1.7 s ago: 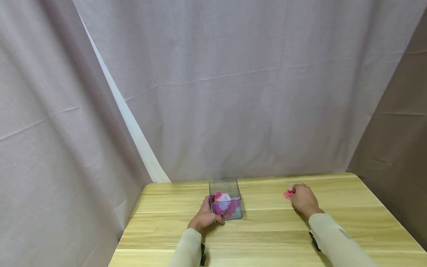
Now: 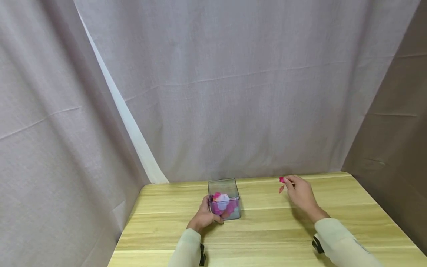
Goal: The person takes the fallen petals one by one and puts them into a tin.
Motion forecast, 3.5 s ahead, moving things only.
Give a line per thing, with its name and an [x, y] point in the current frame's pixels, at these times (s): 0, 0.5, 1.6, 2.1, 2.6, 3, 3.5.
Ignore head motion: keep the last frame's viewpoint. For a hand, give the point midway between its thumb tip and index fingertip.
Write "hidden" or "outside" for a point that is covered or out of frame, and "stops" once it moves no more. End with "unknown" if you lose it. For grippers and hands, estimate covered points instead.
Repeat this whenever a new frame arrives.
magenta and salmon petal cluster: [282, 182] [273, 182] [222, 184] [219, 188] [218, 192] [217, 196] [217, 196]
right hand: [290, 179] [281, 178] [229, 181] [229, 189] stops

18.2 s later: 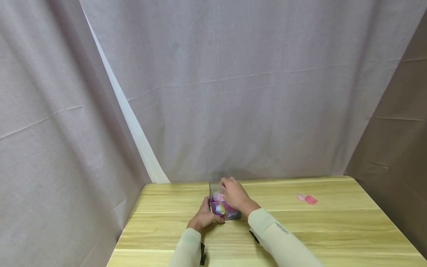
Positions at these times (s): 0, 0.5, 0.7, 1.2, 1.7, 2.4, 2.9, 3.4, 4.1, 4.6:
coral pink petal: [312, 200] [312, 200] [312, 200] [312, 200] [312, 200] [312, 200] [313, 197] [304, 192] [248, 189] [221, 186]
right hand: [229, 188] [229, 188] [229, 188] [236, 185] [258, 217] [316, 201] [319, 199] [309, 192] [254, 189] [228, 186]

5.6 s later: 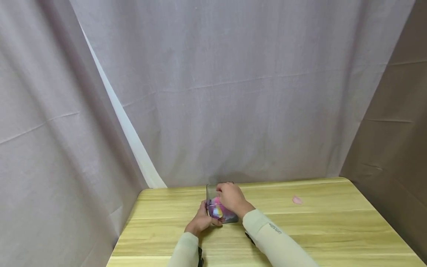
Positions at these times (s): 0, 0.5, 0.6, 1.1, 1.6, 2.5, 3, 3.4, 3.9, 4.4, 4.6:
light pink petal: [297, 200] [297, 200] [297, 200] [297, 200] [297, 200] [294, 200] [293, 199] [264, 196] [241, 196] [219, 191] [218, 194]
right hand: [224, 192] [224, 191] [224, 191] [229, 199] [261, 216] [304, 202] [298, 199] [271, 196] [246, 197] [228, 194] [227, 195]

